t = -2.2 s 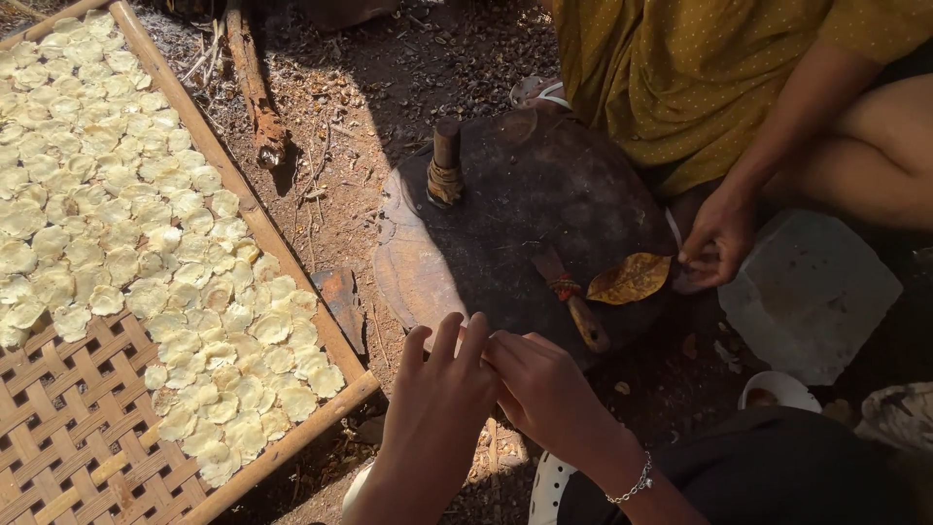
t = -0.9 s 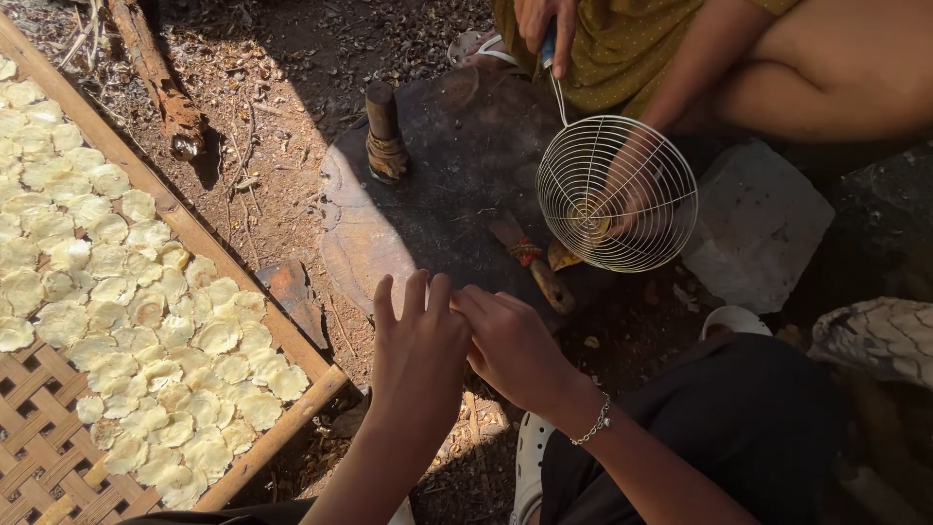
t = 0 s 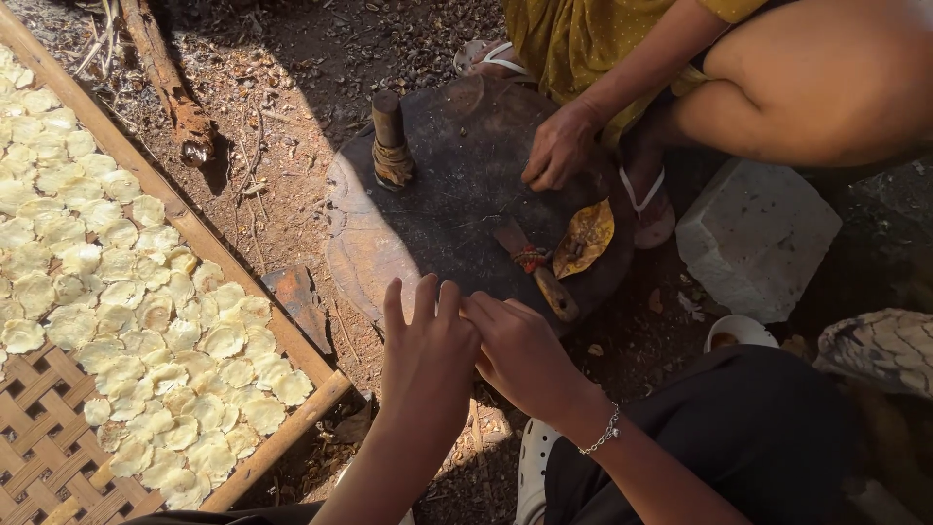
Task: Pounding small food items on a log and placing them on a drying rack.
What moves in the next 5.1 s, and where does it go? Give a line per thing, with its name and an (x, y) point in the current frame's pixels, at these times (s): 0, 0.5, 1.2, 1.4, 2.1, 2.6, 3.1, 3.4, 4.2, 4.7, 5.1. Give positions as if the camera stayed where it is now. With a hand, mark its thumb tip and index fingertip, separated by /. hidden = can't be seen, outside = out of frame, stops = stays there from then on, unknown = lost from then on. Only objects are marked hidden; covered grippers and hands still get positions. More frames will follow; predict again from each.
left hand: (444, 358)/(452, 341) (448, 360)/(452, 343) (443, 363)/(455, 340) (443, 362)/(452, 342) (444, 364)/(453, 343) (451, 358)/(456, 308) (446, 358)/(449, 293) (447, 364)/(446, 314) (447, 364)/(444, 323) (444, 394)/(435, 341) (423, 407)/(377, 316)
right hand: (470, 354)/(458, 313) (470, 358)/(457, 317) (469, 352)/(455, 315) (471, 349)/(457, 314) (472, 350)/(454, 307) (455, 339)/(443, 285) (450, 340)/(438, 289) (452, 346)/(442, 296) (451, 348)/(440, 303) (450, 374)/(435, 325) (415, 395)/(378, 322)

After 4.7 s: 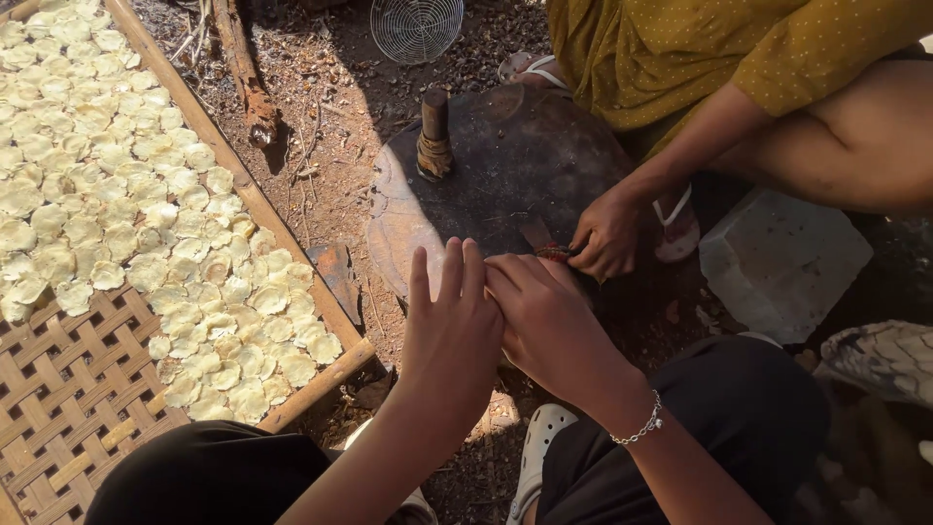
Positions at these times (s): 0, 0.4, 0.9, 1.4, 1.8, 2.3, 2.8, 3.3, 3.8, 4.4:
left hand: (473, 343)/(469, 294) (468, 327)/(438, 238) (475, 352)/(433, 284) (510, 365)/(474, 322) (499, 343)/(489, 312) (509, 340)/(507, 300) (508, 354)/(513, 309) (506, 363)/(507, 329) (461, 357)/(450, 321) (475, 383)/(475, 287)
right hand: (483, 322)/(474, 274) (466, 311)/(443, 236) (450, 332)/(436, 268) (478, 351)/(463, 267) (487, 338)/(471, 300) (496, 347)/(477, 305) (496, 351)/(485, 318) (496, 353)/(484, 316) (453, 365)/(430, 314) (465, 345)/(448, 257)

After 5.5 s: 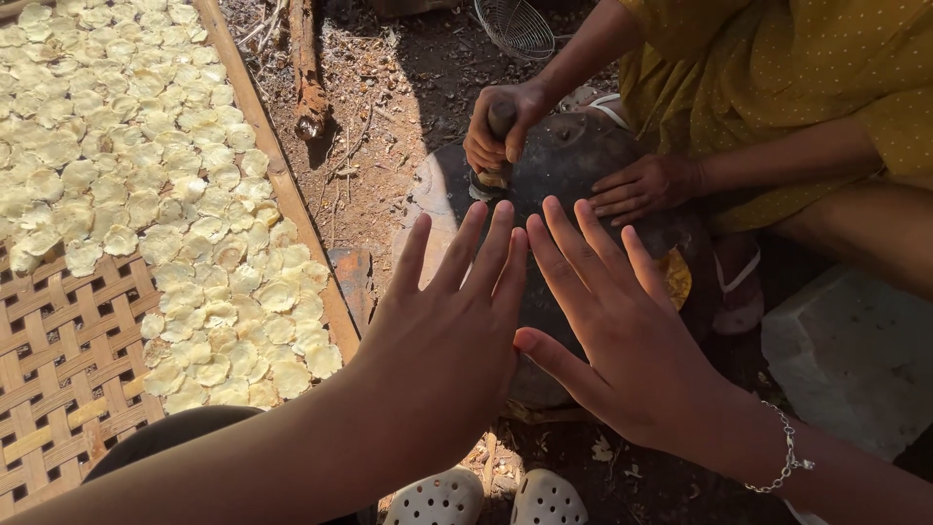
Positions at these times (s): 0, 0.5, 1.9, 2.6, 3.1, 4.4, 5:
left hand: (508, 353)/(521, 225) (477, 370)/(488, 251) (496, 414)/(476, 311) (505, 421)/(487, 326) (504, 429)/(489, 326) (493, 422)/(506, 318) (488, 406)/(495, 305)
right hand: (517, 344)/(532, 223) (499, 370)/(509, 239) (496, 444)/(497, 317) (499, 450)/(496, 328) (499, 448)/(496, 324) (496, 432)/(502, 323) (507, 413)/(502, 321)

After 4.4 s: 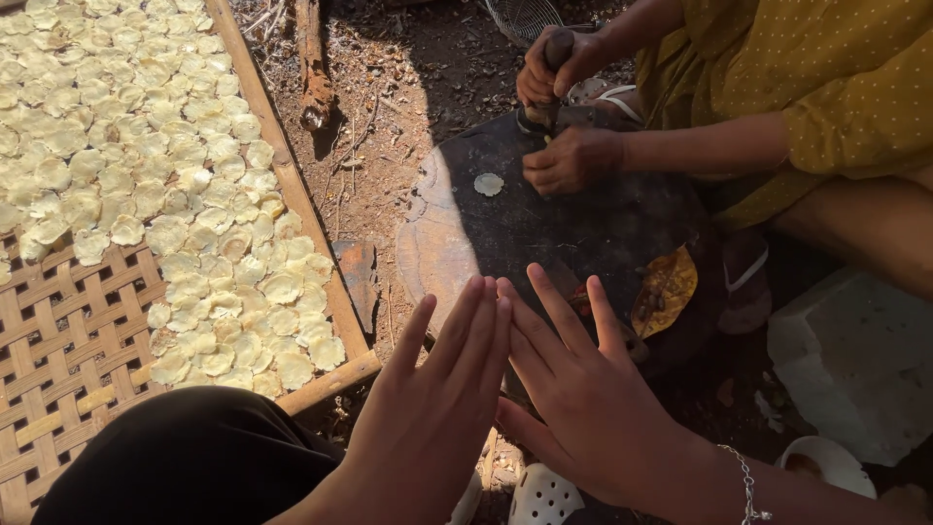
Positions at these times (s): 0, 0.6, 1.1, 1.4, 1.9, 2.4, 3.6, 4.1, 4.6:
left hand: (485, 402)/(496, 301) (481, 386)/(485, 289) (479, 390)/(473, 292) (483, 389)/(474, 289) (504, 413)/(488, 292) (508, 420)/(494, 299) (523, 322)/(503, 245) (511, 309)/(484, 255) (523, 315)/(514, 262)
right hand: (487, 410)/(493, 306) (499, 393)/(493, 305) (492, 397)/(488, 302) (493, 400)/(485, 306) (502, 403)/(476, 324) (505, 407)/(485, 324) (531, 334)/(519, 265) (518, 309)/(514, 244) (523, 314)/(526, 257)

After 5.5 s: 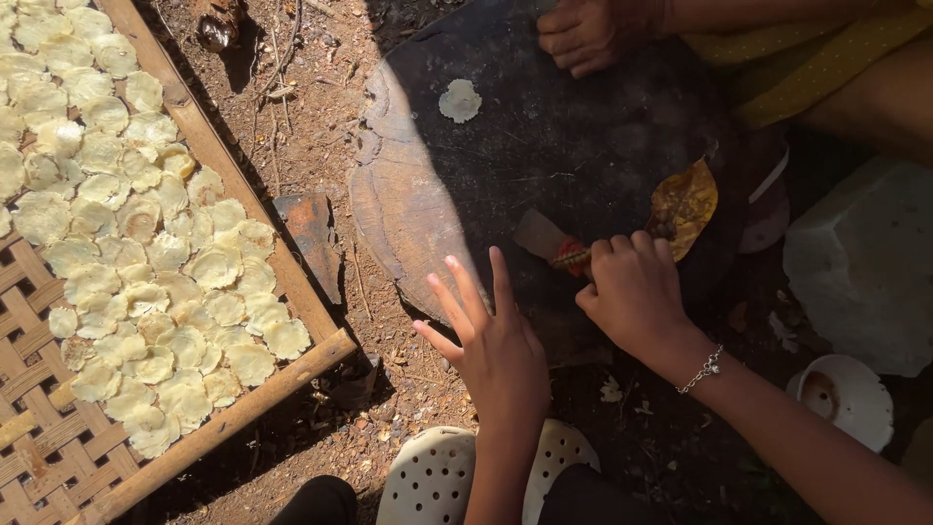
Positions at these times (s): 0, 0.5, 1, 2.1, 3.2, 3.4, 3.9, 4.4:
scraper with red-wrapped wooden handle: (574, 258) (525, 209) (506, 170) (494, 153) (479, 162) (479, 161) (486, 150) (476, 139)
left hand: (512, 309)/(490, 248) (561, 272)/(534, 221) (548, 229)/(529, 202) (536, 221)/(507, 190) (514, 237)/(484, 200) (511, 238)/(482, 198) (520, 232)/(492, 197) (523, 221)/(496, 186)
right hand: (594, 284)/(602, 265) (543, 229)/(547, 207) (525, 174)/(518, 163) (508, 158)/(509, 147) (491, 168)/(490, 161) (488, 168)/(491, 158) (500, 155)/(499, 145) (488, 144)/(489, 134)

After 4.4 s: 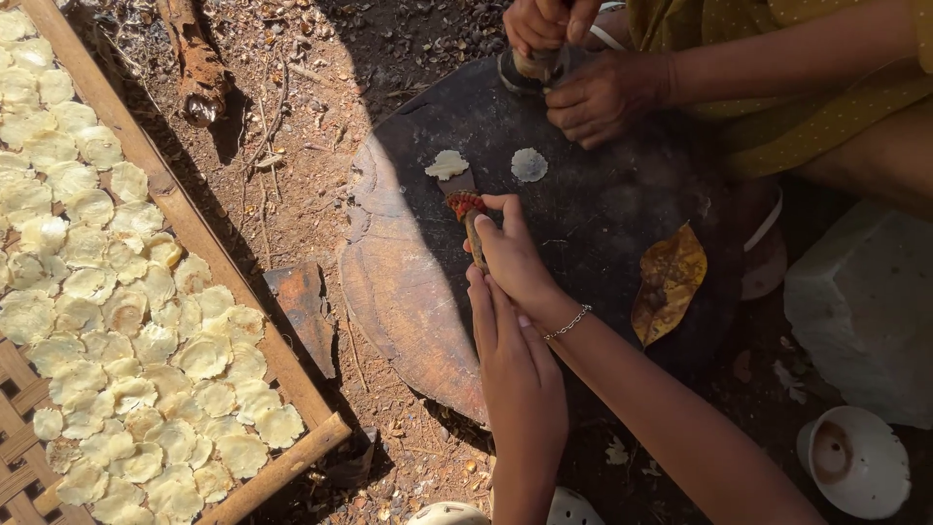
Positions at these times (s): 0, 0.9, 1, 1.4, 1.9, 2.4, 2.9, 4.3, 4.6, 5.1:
scraper with red-wrapped wooden handle: (468, 210) (467, 204) (461, 186) (539, 278) (660, 313) (642, 385) (625, 375) (651, 389) (638, 383) (636, 385)
flattened pale chip: (446, 165) (444, 164) (442, 150) (490, 251) (569, 335) (576, 345) (568, 338) (569, 354) (566, 350) (564, 347)
left hand: (519, 314)/(489, 273) (513, 316)/(480, 274) (509, 318)/(479, 279) (476, 331)/(456, 293) (561, 365)/(556, 345) (557, 383)/(551, 366) (555, 379)/(547, 360) (549, 394)/(544, 372) (554, 390)/(547, 378) (553, 391)/(547, 379)
right hand: (480, 216)/(481, 203) (473, 205)/(474, 195) (474, 198)/(475, 187) (568, 288)/(550, 267) (685, 370)/(662, 324) (670, 430)/(660, 381) (663, 432)/(640, 371) (699, 438)/(657, 382) (688, 423)/(643, 374) (686, 425)/(644, 377)

